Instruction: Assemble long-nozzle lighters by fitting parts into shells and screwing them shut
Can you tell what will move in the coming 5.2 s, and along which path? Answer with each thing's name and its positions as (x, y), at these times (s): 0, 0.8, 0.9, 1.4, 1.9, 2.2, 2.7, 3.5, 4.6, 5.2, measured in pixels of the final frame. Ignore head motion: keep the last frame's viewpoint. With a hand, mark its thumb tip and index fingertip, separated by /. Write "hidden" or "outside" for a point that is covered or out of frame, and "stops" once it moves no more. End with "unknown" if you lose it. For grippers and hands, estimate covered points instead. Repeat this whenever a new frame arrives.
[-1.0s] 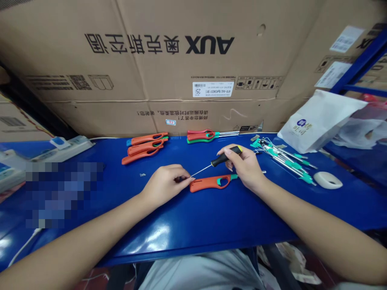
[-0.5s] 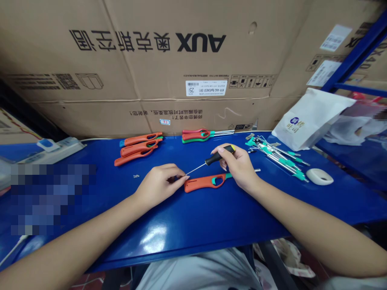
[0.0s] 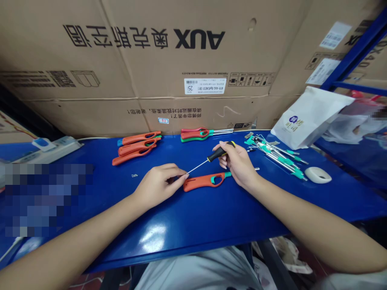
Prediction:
black and yellow screwdriver: (211, 158) (212, 157) (212, 157) (212, 157) (212, 161) (211, 161) (225, 140) (195, 160) (192, 167) (192, 166)
left hand: (187, 176)/(189, 178) (186, 176)/(188, 177) (186, 176)/(188, 177) (187, 177)/(188, 178) (188, 180)/(191, 181) (190, 181)/(193, 179) (189, 180)/(189, 180) (196, 203)/(196, 187) stops
right hand: (219, 141)/(214, 150) (220, 140)/(216, 149) (220, 140)/(216, 149) (219, 142)/(215, 149) (220, 150)/(215, 150) (215, 148)/(215, 152) (230, 132)/(233, 127) (191, 162)/(202, 137) (188, 174)/(193, 149) (189, 173)/(190, 148)

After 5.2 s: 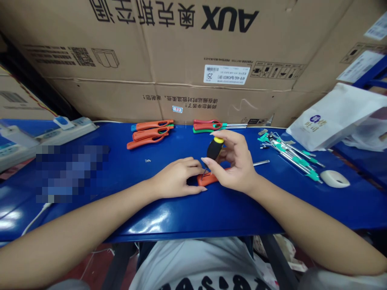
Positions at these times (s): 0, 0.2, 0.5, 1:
right hand: (207, 162)/(212, 135) (206, 162)/(209, 135) (206, 164)/(205, 137) (215, 159)/(205, 137)

